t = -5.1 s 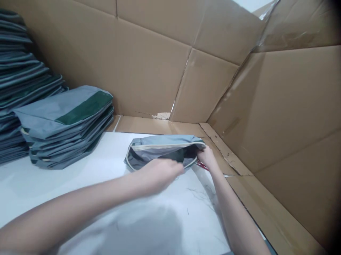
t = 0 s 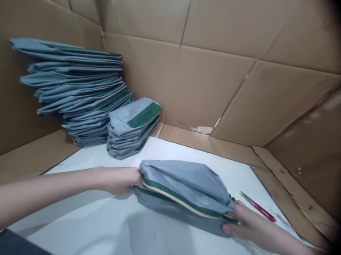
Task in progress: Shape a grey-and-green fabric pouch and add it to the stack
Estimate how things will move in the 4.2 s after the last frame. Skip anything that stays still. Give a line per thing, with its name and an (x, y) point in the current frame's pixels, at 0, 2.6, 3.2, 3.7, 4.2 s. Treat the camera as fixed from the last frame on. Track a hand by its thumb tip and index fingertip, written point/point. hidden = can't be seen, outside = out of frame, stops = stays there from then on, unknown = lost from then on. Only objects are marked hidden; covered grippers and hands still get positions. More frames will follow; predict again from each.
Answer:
grey-and-green zippered fabric pouch: (184, 195) (196, 162) (195, 144) (204, 163) (209, 175)
left hand: (134, 185)/(147, 197) (176, 160)/(169, 142) (167, 147)/(182, 153) (187, 151)/(186, 161) (187, 168)/(181, 178)
right hand: (225, 226)/(225, 230) (202, 178)/(177, 153) (234, 146)/(230, 140) (201, 166)/(199, 151) (226, 189)/(216, 177)

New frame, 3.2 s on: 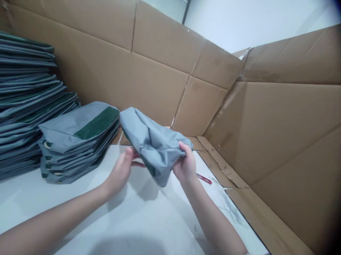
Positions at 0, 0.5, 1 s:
grey-and-green zippered fabric pouch: (153, 145) (163, 159) (168, 167)
left hand: (128, 153)/(144, 155) (148, 153)/(149, 161) (150, 168)/(146, 178)
right hand: (180, 140)/(177, 137) (161, 162)/(159, 150) (179, 174)/(173, 168)

